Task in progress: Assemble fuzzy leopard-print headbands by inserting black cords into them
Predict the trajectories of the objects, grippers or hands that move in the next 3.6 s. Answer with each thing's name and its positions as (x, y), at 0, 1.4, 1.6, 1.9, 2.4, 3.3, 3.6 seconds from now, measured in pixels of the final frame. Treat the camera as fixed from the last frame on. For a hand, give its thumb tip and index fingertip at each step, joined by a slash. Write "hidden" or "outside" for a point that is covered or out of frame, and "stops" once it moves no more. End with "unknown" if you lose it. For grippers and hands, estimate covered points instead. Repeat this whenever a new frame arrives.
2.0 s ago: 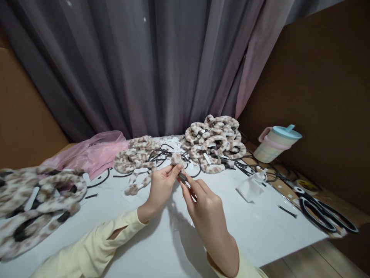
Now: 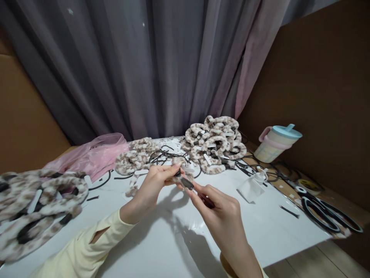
fuzzy leopard-print headband with black ends: (181, 171) hidden (183, 222) (104, 169) (14, 192) hidden hidden
pink thread snips: (197, 192) (220, 199) (201, 200) (220, 183) (230, 188) (224, 194) (213, 194)
right hand: (193, 191)/(187, 188) (205, 202)/(207, 184) (187, 204)/(185, 197) (208, 185)/(206, 178) (230, 193)/(230, 194) (226, 183)/(227, 182) (152, 162)/(147, 162)

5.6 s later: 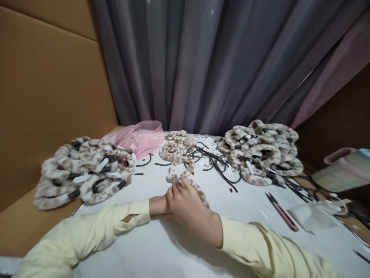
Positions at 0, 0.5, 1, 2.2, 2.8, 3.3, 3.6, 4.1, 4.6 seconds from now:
fuzzy leopard-print headband: (198, 196) (198, 196) (198, 196) (198, 196) (198, 196) (204, 205) (208, 210) (192, 190) (192, 214)

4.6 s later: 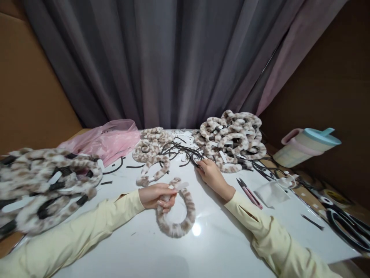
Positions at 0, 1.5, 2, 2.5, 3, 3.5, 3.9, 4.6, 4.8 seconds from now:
fuzzy leopard-print headband: (176, 210) (173, 222) (173, 221) (174, 220) (173, 219) (172, 215) (171, 216) (173, 220) (172, 221)
black cord: (193, 161) (177, 193) (178, 190) (180, 187) (180, 187) (181, 186) (181, 185) (174, 187) (173, 190)
left hand: (179, 189)/(172, 201) (177, 178)/(176, 191) (181, 189)/(176, 195) (181, 186)/(176, 194) (181, 190)/(175, 194) (180, 190)/(175, 192) (181, 194)/(175, 196) (177, 202)/(181, 192) (177, 205)/(183, 196)
right hand: (199, 166)/(196, 166) (184, 191)/(178, 194) (183, 190)/(178, 193) (187, 188)/(179, 193) (187, 190)/(178, 192) (191, 191)/(180, 191) (189, 188)/(181, 189) (182, 188)/(176, 184) (181, 189)/(174, 186)

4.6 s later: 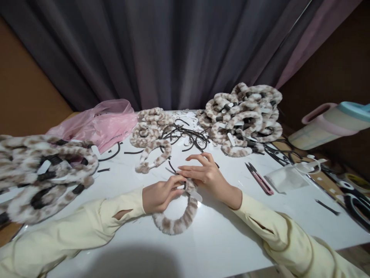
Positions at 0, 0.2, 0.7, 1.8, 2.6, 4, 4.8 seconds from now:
fuzzy leopard-print headband: (176, 208) (176, 209) (176, 216) (176, 190) (177, 190) (191, 219) (197, 221)
black cord: (177, 175) (175, 178) (170, 184) (177, 188) (185, 181) (187, 182) (186, 184)
left hand: (180, 190)/(185, 180) (180, 193)/(186, 184) (180, 195)/(188, 191) (180, 169)/(174, 170) (176, 176)/(177, 179) (189, 213)/(188, 212) (187, 216)/(195, 215)
right hand: (186, 175)/(178, 172) (185, 177)/(176, 174) (183, 181)/(173, 183) (176, 179)/(176, 184) (185, 181)/(182, 187) (194, 171)/(181, 168) (198, 209)/(195, 209)

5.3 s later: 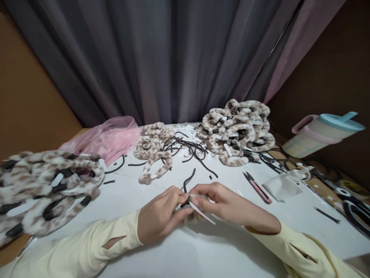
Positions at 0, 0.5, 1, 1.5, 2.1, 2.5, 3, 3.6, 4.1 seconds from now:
fuzzy leopard-print headband: (194, 210) (184, 198) (176, 193) (170, 190) (170, 192) (170, 193) (175, 185) (177, 186) (172, 191)
black cord: (187, 185) (188, 183) (183, 181) (184, 175) (177, 184) (173, 179) (174, 179) (174, 181) (172, 188)
left hand: (186, 208)/(189, 206) (179, 194)/(180, 197) (179, 172)/(169, 181) (172, 167)/(164, 175) (171, 175)/(164, 176) (173, 170)/(167, 178) (169, 178)/(174, 183) (169, 179)/(176, 182) (169, 176)/(170, 187)
right hand: (190, 199)/(190, 209) (192, 200)/(184, 201) (194, 183)/(180, 173) (181, 192)/(172, 176) (181, 190)/(172, 179) (173, 185)/(170, 189) (170, 184)/(175, 204) (171, 188)/(181, 208) (185, 197)/(188, 206)

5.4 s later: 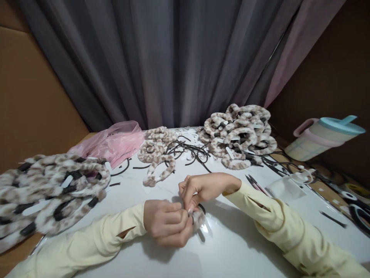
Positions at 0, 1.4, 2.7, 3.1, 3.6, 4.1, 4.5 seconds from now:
fuzzy leopard-print headband: (195, 221) (173, 196) (180, 209) (178, 199) (170, 185) (169, 180) (170, 185)
black cord: (197, 207) (174, 190) (184, 182) (179, 178) (171, 173) (169, 176) (171, 172)
left hand: (187, 226)/(189, 237) (172, 168)/(171, 173) (179, 183)/(182, 189) (177, 173)/(177, 179) (171, 163)/(165, 170) (168, 164)/(169, 167) (171, 166)/(169, 173)
right hand: (186, 209)/(191, 220) (170, 184)/(179, 195) (187, 179)/(186, 187) (187, 171)/(178, 169) (172, 181)/(173, 185) (165, 173)/(171, 185) (177, 179)/(173, 180)

